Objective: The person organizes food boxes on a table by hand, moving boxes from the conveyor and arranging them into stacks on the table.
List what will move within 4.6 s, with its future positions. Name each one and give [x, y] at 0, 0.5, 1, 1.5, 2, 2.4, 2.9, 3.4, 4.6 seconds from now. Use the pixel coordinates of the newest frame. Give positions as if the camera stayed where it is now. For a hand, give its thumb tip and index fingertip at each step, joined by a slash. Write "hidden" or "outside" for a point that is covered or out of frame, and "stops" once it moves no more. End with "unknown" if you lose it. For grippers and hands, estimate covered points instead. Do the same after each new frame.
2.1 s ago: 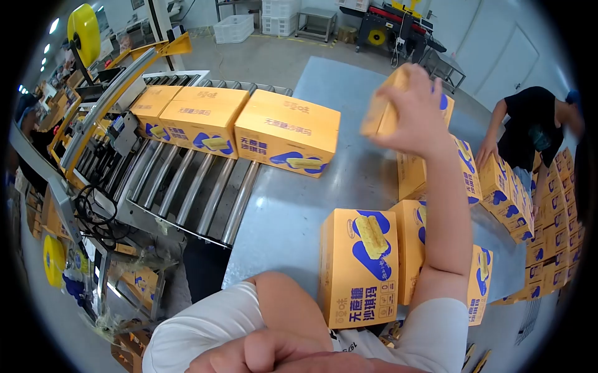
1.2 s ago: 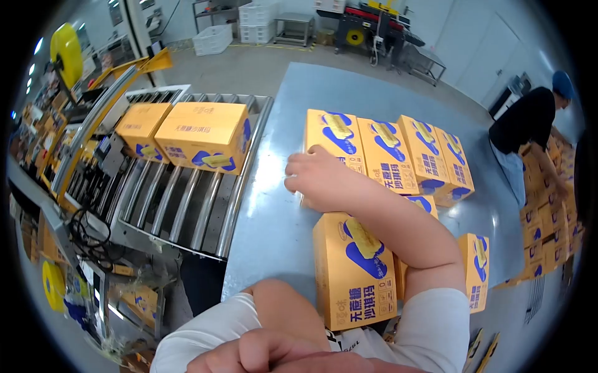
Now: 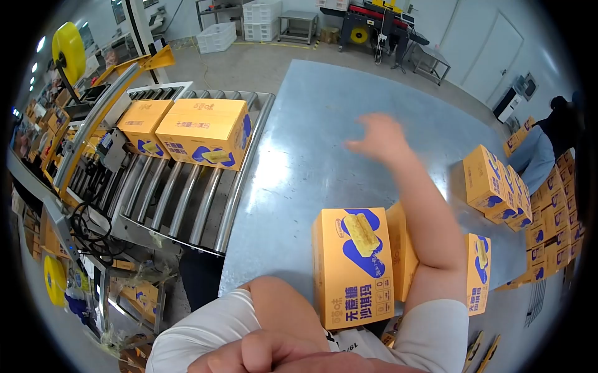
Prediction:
yellow snack carton: [204, 132] [204, 132] [204, 132] [285, 147] [291, 148] [352, 146] [362, 143] [381, 157] [398, 164]
left hand: [278, 311]/[274, 336] [253, 329]/[257, 350] [271, 333]/[261, 359] [263, 333]/[257, 358] [226, 350]/[228, 371] [209, 365]/outside [192, 370]/outside outside outside
right hand: [348, 147]/[359, 123] [343, 169]/[349, 148] [340, 175]/[345, 153] [339, 178]/[344, 154] [345, 161]/[346, 145] [390, 141]/[393, 129] [367, 140]/[377, 114] [358, 163]/[360, 117] [342, 169]/[341, 120]

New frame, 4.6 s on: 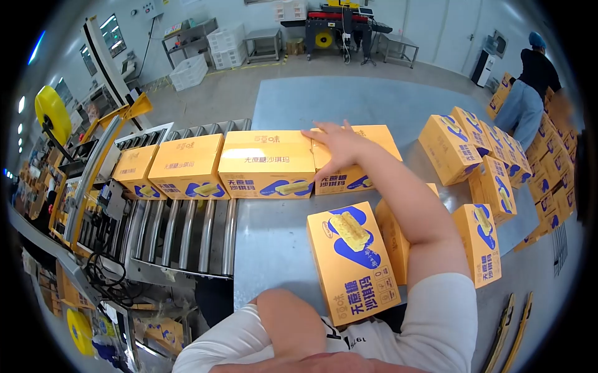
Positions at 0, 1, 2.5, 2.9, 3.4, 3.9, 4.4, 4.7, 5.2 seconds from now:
yellow snack carton: [355, 159] [470, 133] stops
yellow snack carton: [267, 164] [267, 164] [332, 153] [344, 151] [455, 146] stops
yellow snack carton: [188, 168] [188, 168] [188, 168] [188, 168] [333, 153] [339, 154] [337, 155] [356, 153] [401, 148]
left hand: outside/[249, 372] outside outside outside outside outside outside outside outside
right hand: [321, 175]/[311, 129] [336, 143]/[341, 129] [347, 123]/[350, 121] [352, 122]/[351, 120] [362, 122]/[360, 121] [365, 122]/[364, 122] [366, 122]/[364, 122] [378, 117]/[377, 120] [397, 172]/[380, 120]

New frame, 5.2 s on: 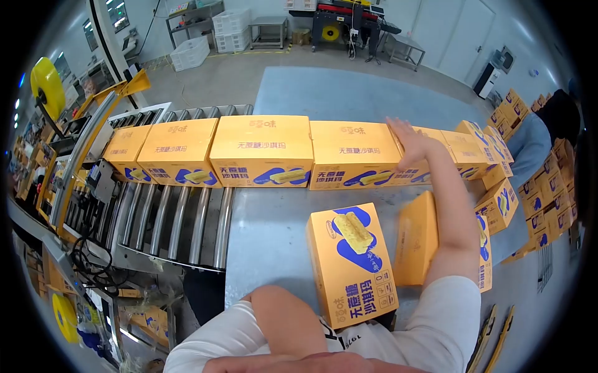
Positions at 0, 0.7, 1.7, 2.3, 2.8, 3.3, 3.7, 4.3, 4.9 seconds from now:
yellow snack carton: [423, 155] [343, 121] stops
yellow snack carton: [262, 151] [262, 151] [259, 154] [262, 175] [308, 144] [337, 141] stops
yellow snack carton: [179, 152] [179, 152] [179, 152] [179, 152] [179, 152] [234, 154] [255, 148] [276, 147] [281, 147]
right hand: [402, 174]/[389, 119] [366, 125]/[383, 84] [317, 177]/[299, 126] [271, 211]/[262, 200] [287, 160]/[284, 139] [283, 180]/[279, 118] [291, 168]/[285, 107] [272, 184]/[244, 149] [278, 179]/[271, 144]

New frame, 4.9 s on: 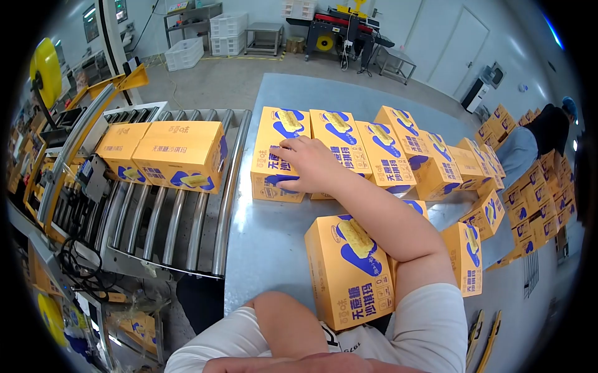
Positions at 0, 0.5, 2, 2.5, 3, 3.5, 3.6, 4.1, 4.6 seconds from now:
yellow snack carton: [280, 153] [282, 153] [401, 157] stops
yellow snack carton: [179, 155] [179, 155] [271, 155] [334, 158] [360, 148] [385, 158] stops
yellow snack carton: [486, 214] [486, 214] [486, 214] [486, 214] [486, 214] [486, 214] [486, 214] [491, 217] [489, 226]
right hand: [282, 185]/[275, 150] [284, 186]/[276, 149] [306, 180]/[321, 141] [339, 174]/[340, 135] [330, 163]/[345, 103] [369, 110]/[367, 99] [350, 185]/[345, 170] [480, 237]/[488, 225] [479, 242]/[485, 234]

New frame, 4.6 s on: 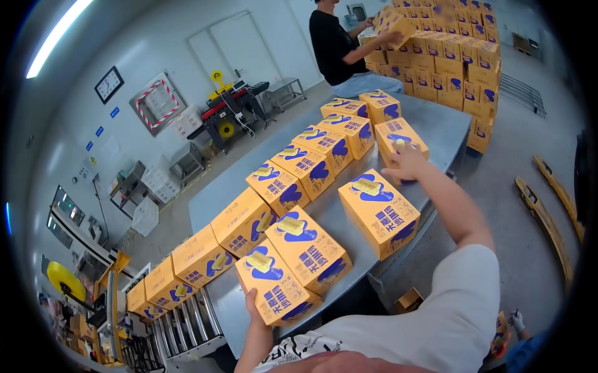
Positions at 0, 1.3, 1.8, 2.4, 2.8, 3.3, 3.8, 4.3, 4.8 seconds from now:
yellow snack carton: [304, 169] [304, 169] [304, 169] [304, 169] [304, 169] [304, 169] [304, 169] [304, 169] [272, 185]
yellow snack carton: [278, 187] [278, 187] [278, 187] [278, 187] [278, 187] [278, 187] [278, 187] [278, 187] [243, 218]
yellow snack carton: [243, 222] [243, 222] [243, 222] [182, 305] [245, 287] [243, 279] [234, 274] [243, 275] hidden
yellow snack carton: [202, 257] [202, 257] [202, 257] [202, 257] [177, 278] [285, 272] [285, 272] [279, 273] [258, 274]
yellow snack carton: [168, 283] [168, 283] [168, 283] [168, 283] [168, 283] [168, 283] [187, 288] [246, 296] [263, 290]
yellow snack carton: [276, 284] [345, 237] [311, 261] [333, 238] stops
yellow snack carton: [402, 145] [389, 151] [389, 151] [389, 151] [389, 151] [389, 151] [389, 151] [389, 151] hidden
left hand: [255, 290]/[250, 271] [259, 252]/[245, 235] [286, 283]/[275, 261] [257, 291]/[248, 282] [164, 260]/[158, 258] [207, 294]/[197, 279] [170, 281]/[161, 273] [221, 302]/[221, 284] [168, 359]/[163, 351]
right hand: [384, 176]/[391, 160] [345, 269]/[345, 256] [322, 286]/[323, 273] [296, 308]/[294, 292] [306, 293]/[302, 277] [301, 296]/[303, 278] [301, 296]/[304, 277] [305, 288]/[310, 270] [221, 237]/[225, 228]

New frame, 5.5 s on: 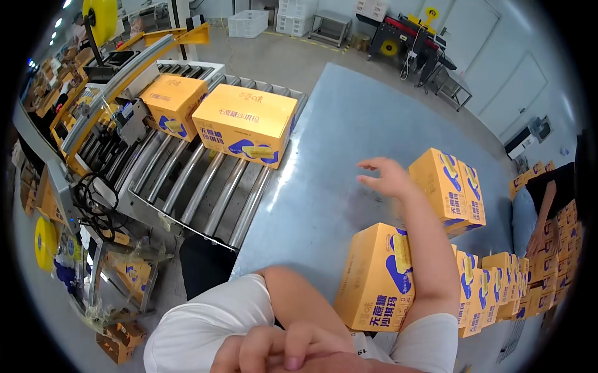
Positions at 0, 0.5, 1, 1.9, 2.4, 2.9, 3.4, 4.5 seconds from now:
yellow snack carton: [245, 125] [245, 125] [245, 125] [330, 162] [372, 132] [414, 169] stops
yellow snack carton: [174, 106] [174, 106] [174, 106] [174, 106] [174, 106] [174, 106] [174, 106] [330, 161]
right hand: [361, 180]/[362, 166] [360, 188]/[363, 173] [363, 178]/[366, 162] [362, 166]/[367, 135] [375, 165]/[384, 131] [383, 180]/[398, 171] [366, 176]/[372, 159] [374, 167]/[378, 145]

